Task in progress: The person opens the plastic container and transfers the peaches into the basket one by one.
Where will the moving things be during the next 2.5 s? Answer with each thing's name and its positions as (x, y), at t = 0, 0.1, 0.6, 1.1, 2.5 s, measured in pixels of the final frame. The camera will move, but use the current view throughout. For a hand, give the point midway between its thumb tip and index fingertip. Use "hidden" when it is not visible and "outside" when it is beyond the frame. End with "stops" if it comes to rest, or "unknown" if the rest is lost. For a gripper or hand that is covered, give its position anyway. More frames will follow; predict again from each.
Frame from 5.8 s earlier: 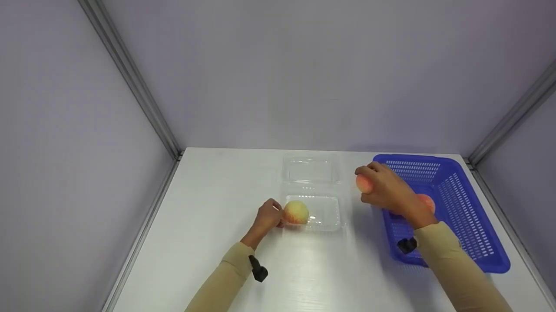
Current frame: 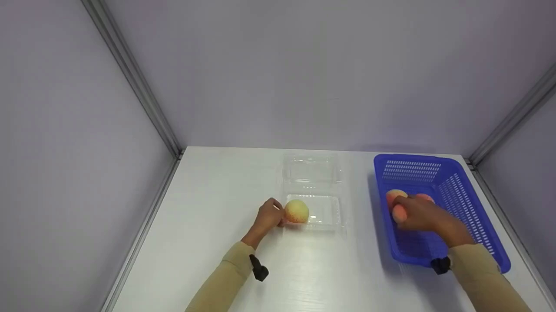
red-orange peach: (397, 199) (397, 199) (397, 199) (397, 193) (393, 182)
right hand: (394, 214) (393, 215) (392, 214) (385, 207) (384, 199)

